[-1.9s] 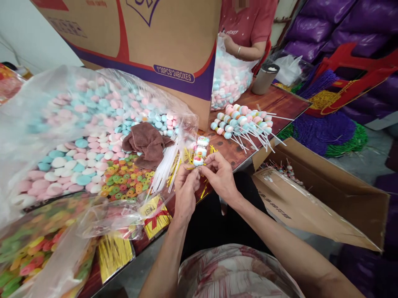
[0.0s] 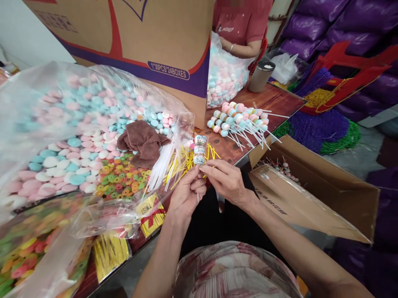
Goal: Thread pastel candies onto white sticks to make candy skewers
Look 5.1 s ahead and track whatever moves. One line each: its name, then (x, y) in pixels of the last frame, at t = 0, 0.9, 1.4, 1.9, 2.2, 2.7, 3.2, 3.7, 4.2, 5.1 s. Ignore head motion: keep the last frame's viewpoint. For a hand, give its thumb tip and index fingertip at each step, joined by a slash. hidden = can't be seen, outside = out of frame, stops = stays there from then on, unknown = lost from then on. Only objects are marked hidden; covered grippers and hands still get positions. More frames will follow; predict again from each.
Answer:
wrapped pastel candy skewer: (200, 153) (207, 152) (314, 143) hidden hidden hidden hidden hidden hidden hidden
clear printed candy wrapper: hidden hidden hidden hidden hidden hidden (186, 139) (187, 140) (190, 141) (200, 160)
gold twist tie: (201, 168) (215, 167) (299, 154) hidden hidden hidden hidden hidden hidden hidden
left hand: (201, 166)/(198, 170) (217, 162)/(223, 166) (200, 137)/(201, 135) (141, 139)/(145, 143) (135, 138)/(142, 148) (141, 142)/(139, 139) (189, 142)/(187, 137) (190, 142)/(187, 137) (190, 137)/(191, 138) (206, 154)/(202, 156)
right hand: (210, 172)/(201, 172) (222, 165)/(219, 171) (292, 156)/(286, 155) (170, 163)/(166, 160) (148, 148)/(145, 148) (175, 149)/(174, 156) (215, 159)/(211, 162) (215, 160)/(211, 164) (210, 155)/(209, 156) (210, 156)/(213, 168)

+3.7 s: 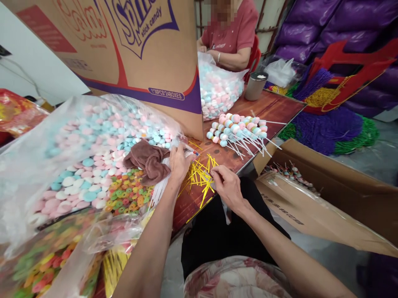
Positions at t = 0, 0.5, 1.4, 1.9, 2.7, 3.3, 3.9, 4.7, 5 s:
pastel candy skewer: hidden hidden hidden hidden (233, 135) (214, 164) (215, 174) (211, 185) (214, 183)
clear printed candy wrapper: (188, 152) (190, 154) (198, 173) (191, 171) (182, 163) (182, 165) (181, 170) (183, 174) (184, 175)
left hand: (191, 154)/(188, 149) (190, 150)/(190, 151) (203, 168)/(201, 170) (187, 166)/(185, 170) (177, 163)/(178, 165) (175, 161)/(179, 167) (173, 163)/(179, 171) (179, 162)/(185, 168) (180, 164)/(186, 170)
right hand: (214, 171)/(211, 175) (209, 167)/(208, 168) (208, 169)/(212, 180) (208, 165)/(216, 179) (245, 136)/(241, 140) (244, 171)/(239, 173) (247, 180)/(242, 182) (239, 186)/(238, 192) (243, 184)/(241, 191)

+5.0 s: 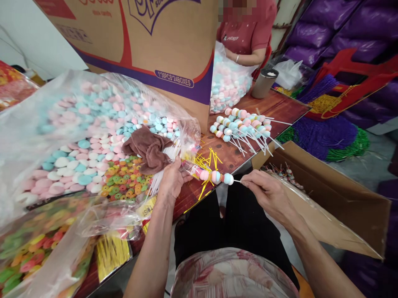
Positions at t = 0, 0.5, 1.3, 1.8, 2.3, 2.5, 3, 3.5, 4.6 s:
pastel candy skewer: (215, 176) (215, 176) (215, 172) (210, 177) (207, 176) stops
clear printed candy wrapper: (185, 166) (185, 165) (184, 161) (184, 160) (187, 155) (192, 152) (193, 150) (193, 150) (188, 155)
left hand: (182, 154)/(187, 161) (183, 156)/(187, 161) (188, 157)/(186, 167) (189, 155)/(189, 167) (191, 154)/(196, 158) (197, 156)/(203, 163) (200, 158)/(209, 164) (199, 157)/(207, 162) (196, 143)/(199, 153)
right hand: (245, 180)/(242, 186) (248, 182)/(244, 186) (242, 183)/(240, 190) (240, 189)/(237, 192) (227, 193)/(225, 202) (225, 192)/(217, 194) (216, 193)/(210, 195) (218, 190)/(212, 192) (225, 186)/(218, 190)

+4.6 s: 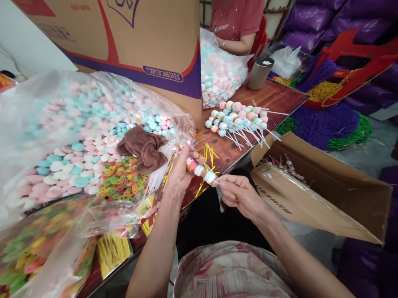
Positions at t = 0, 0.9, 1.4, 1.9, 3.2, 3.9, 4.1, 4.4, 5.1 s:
pastel candy skewer: (200, 171) (200, 171) (196, 172) (198, 167) (193, 172) (191, 171) (191, 171) (191, 170) (192, 167)
clear printed candy wrapper: (182, 152) (188, 151) (187, 151) (191, 155) (184, 159) (183, 158) (182, 160) (184, 160) (187, 164)
left hand: (189, 140)/(193, 150) (190, 147)/(197, 158) (187, 147)/(195, 157) (206, 157)/(209, 164) (175, 149)/(187, 157) (175, 146)/(185, 157) (171, 149)/(186, 159) (172, 152)/(187, 159) (184, 151)/(195, 161)
right hand: (220, 182)/(213, 186) (221, 184)/(213, 185) (209, 186)/(201, 186) (208, 182)/(200, 183) (204, 187)/(197, 187) (203, 185)/(197, 174) (205, 187)/(196, 174) (203, 185)/(193, 173) (201, 176)/(204, 172)

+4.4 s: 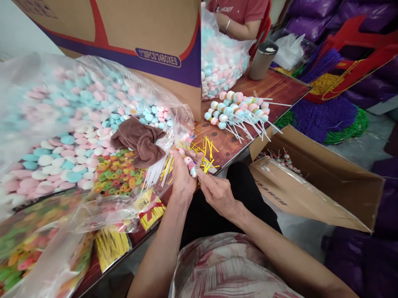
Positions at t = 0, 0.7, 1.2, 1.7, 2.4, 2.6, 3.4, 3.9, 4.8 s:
pastel candy skewer: (189, 163) (191, 161) (193, 161) (193, 162) (190, 156) (191, 155) (183, 145) (183, 151) (170, 150)
clear printed candy wrapper: (182, 153) (185, 157) (188, 159) (190, 159) (188, 154) (187, 151) (182, 144) (182, 150) (169, 150)
left hand: (169, 145)/(185, 153) (181, 144)/(194, 155) (184, 144)/(197, 155) (188, 148)/(193, 154) (189, 148)/(198, 154) (190, 147)/(196, 156) (192, 155)/(196, 163) (195, 169)/(192, 181) (190, 161)/(194, 165)
right hand: (202, 179)/(192, 167) (200, 170)/(203, 165) (203, 169)/(203, 171) (205, 170)/(209, 178) (202, 171)/(202, 176) (206, 175)/(204, 183) (200, 172)/(200, 181) (198, 169)/(198, 178) (191, 171)/(193, 182)

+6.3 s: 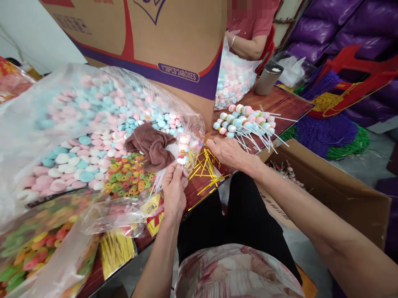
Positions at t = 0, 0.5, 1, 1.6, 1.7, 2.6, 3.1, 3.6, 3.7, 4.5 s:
pastel candy skewer: (183, 151) (194, 148) (199, 150) (205, 154) (207, 153) (206, 155) (220, 154) (328, 150) (315, 161) hidden
clear printed candy wrapper: (183, 151) (194, 147) (199, 149) (205, 153) (207, 152) (206, 155) (219, 153) (328, 150) (315, 161) hidden
gold twist tie: (206, 147) (191, 164) (198, 165) (201, 170) (203, 169) (211, 173) (226, 172) hidden hidden hidden
clear printed candy wrapper: hidden hidden hidden hidden hidden hidden hidden (194, 141) (192, 142) (203, 146)
left hand: (185, 164)/(183, 172) (193, 163)/(188, 165) (197, 161)/(195, 169) (201, 166)/(200, 169) (205, 168)/(206, 168) (201, 158)/(213, 162) (234, 171)/(234, 173) (200, 143)/(204, 140) (194, 143)/(196, 137) (199, 144)/(200, 145)
right hand: (215, 146)/(211, 147) (205, 162)/(204, 164) (201, 167)/(201, 171) (207, 169)/(212, 173) (208, 169)/(212, 172) (219, 169)/(216, 176) (233, 179)/(228, 185) (302, 156)/(296, 154) (284, 158)/(281, 156) (204, 149)/(206, 152)

